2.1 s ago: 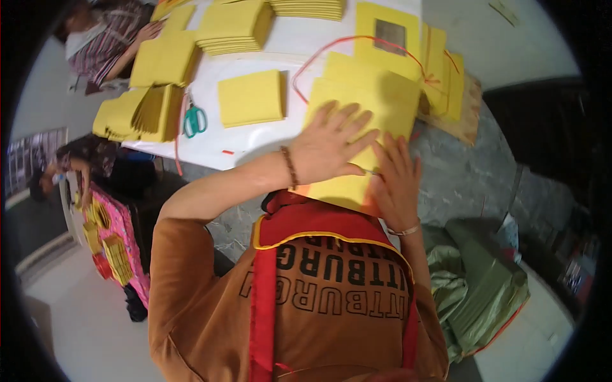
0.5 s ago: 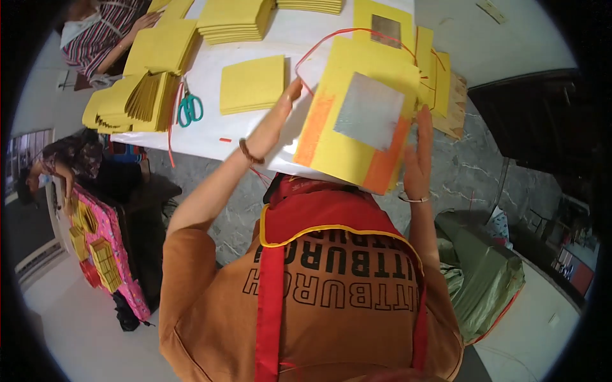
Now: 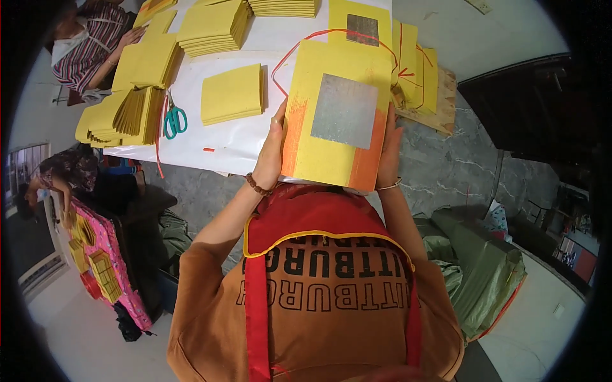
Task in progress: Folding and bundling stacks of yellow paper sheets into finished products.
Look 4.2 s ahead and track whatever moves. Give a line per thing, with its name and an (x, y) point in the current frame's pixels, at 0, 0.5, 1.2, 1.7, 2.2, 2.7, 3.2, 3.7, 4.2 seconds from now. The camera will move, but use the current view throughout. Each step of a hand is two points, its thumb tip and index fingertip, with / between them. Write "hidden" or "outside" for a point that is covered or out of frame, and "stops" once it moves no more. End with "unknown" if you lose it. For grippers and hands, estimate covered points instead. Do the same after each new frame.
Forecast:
left hand: (274, 119)/(288, 100) (301, 177)/(308, 142) (299, 158)/(308, 149) (295, 162)/(309, 151) (292, 155)/(314, 143) (290, 161)/(313, 151) (295, 173)/(311, 150) (300, 174)/(313, 151) (300, 150)/(304, 140)
right hand: (402, 127)/(385, 103) (371, 150)/(362, 139) (402, 146)/(382, 121) (406, 150)/(381, 123) (387, 150)/(375, 123) (369, 150)/(370, 129) (363, 153)/(366, 131) (366, 153)/(368, 129) (379, 144)/(366, 131)

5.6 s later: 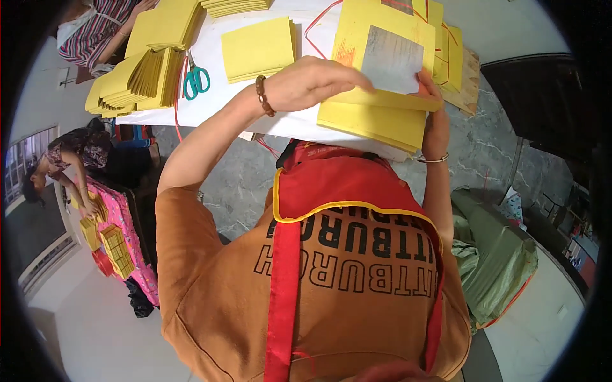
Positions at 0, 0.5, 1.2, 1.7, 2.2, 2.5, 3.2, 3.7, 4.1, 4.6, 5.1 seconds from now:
yellow paper sheets with silver foil: (387, 59) (387, 63) (388, 62) (388, 64) (387, 64) (386, 63) (390, 58) (393, 84) (386, 78) (384, 65) (385, 67)
left hand: (351, 90)/(360, 89) (329, 131)/(361, 109) (335, 117)/(357, 107) (331, 111)/(350, 115) (324, 128)/(359, 114) (329, 121)/(356, 111) (344, 113)/(363, 67) (332, 99)/(363, 90) (336, 98)/(340, 85) (346, 70)/(326, 37) (340, 70)/(327, 36)

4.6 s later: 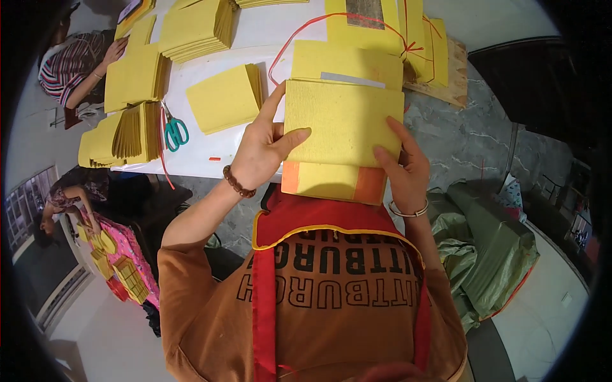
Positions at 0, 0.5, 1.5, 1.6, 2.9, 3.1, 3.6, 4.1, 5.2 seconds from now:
yellow paper sheets with silver foil: (343, 122) (345, 122) (344, 120) (343, 120) (233, 99) (233, 100) (224, 100) stops
left hand: (305, 130)/(284, 89) (301, 129)/(284, 90) (350, 158)/(368, 124) (350, 159)/(368, 125) (242, 120)/(241, 96) (243, 122)/(241, 97) (266, 131)/(268, 98) (313, 190)/(324, 162) (310, 181)/(322, 160)
right hand: (377, 151)/(386, 120) (377, 147)/(385, 121) (348, 182)/(364, 142) (347, 183)/(363, 142) (391, 151)/(392, 135) (391, 152)/(391, 137) (392, 148)/(393, 131) (382, 170)/(382, 153) (397, 160)/(394, 145)

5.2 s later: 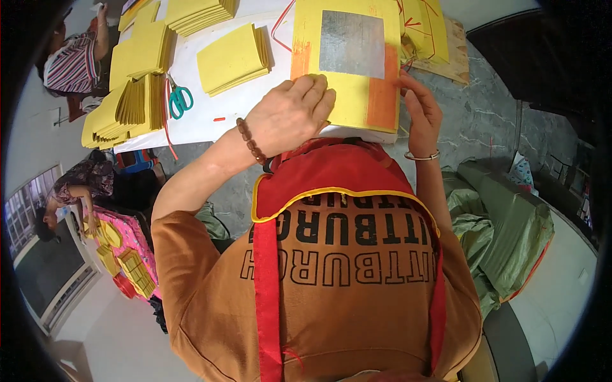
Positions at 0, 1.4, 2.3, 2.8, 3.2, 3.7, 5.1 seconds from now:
yellow paper sheets with silver foil: (348, 53) (350, 36) (350, 47) (350, 48) (353, 43) (357, 46) (352, 62)
left hand: (318, 116)/(330, 90) (317, 51)/(316, 60) (317, 129)/(352, 98) (320, 124)/(349, 97) (318, 94)/(321, 83) (303, 98)/(319, 62) (303, 107)/(320, 86)
right hand: (406, 92)/(400, 78) (395, 74)/(395, 61) (394, 94)/(393, 80) (393, 93)/(393, 79) (397, 92)/(397, 77) (399, 92)/(402, 86) (389, 92)/(390, 68)

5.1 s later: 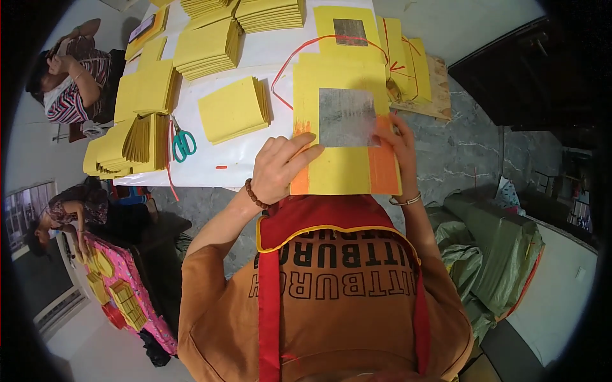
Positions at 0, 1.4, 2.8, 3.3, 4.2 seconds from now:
yellow paper sheets with silver foil: (344, 122) (374, 76) (344, 129) (342, 115) (341, 111)
left hand: (302, 164)/(317, 146) (282, 85)/(264, 48) (301, 159)/(308, 150) (301, 127)/(293, 136) (349, 141)/(354, 106)
right hand: (375, 147)/(377, 127) (427, 116)/(415, 99) (375, 175)/(373, 161) (379, 140)/(380, 122) (374, 136)/(374, 119)

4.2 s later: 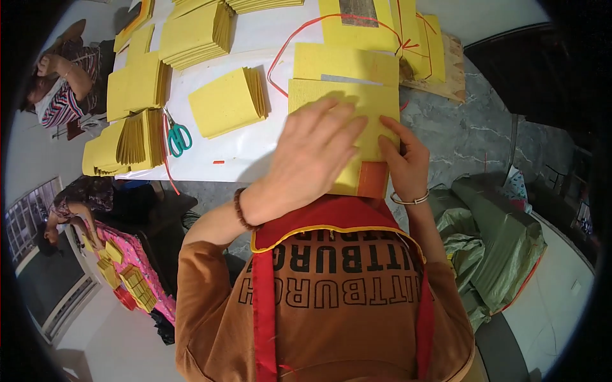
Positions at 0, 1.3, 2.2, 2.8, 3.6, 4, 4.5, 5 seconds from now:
yellow paper sheets with silver foil: (344, 119) (329, 93) (234, 101) (221, 108) stops
yellow paper sheets with silver foil: (354, 180) (354, 180) (354, 180) (354, 180) (347, 144) (347, 143) (349, 143) (344, 186)
left hand: (352, 154)/(359, 116) (310, 121)/(330, 89) (243, 126)/(248, 97) (266, 134)/(274, 104) (325, 181)/(324, 172) (323, 165)/(318, 162) (315, 175)/(319, 155) (296, 179)/(323, 166)
right hand: (382, 140)/(383, 120) (450, 121)/(448, 98) (425, 130)/(428, 112) (390, 144)/(395, 129) (385, 142)/(383, 138) (392, 138)/(383, 136) (378, 149)/(381, 137) (384, 177)/(384, 170)

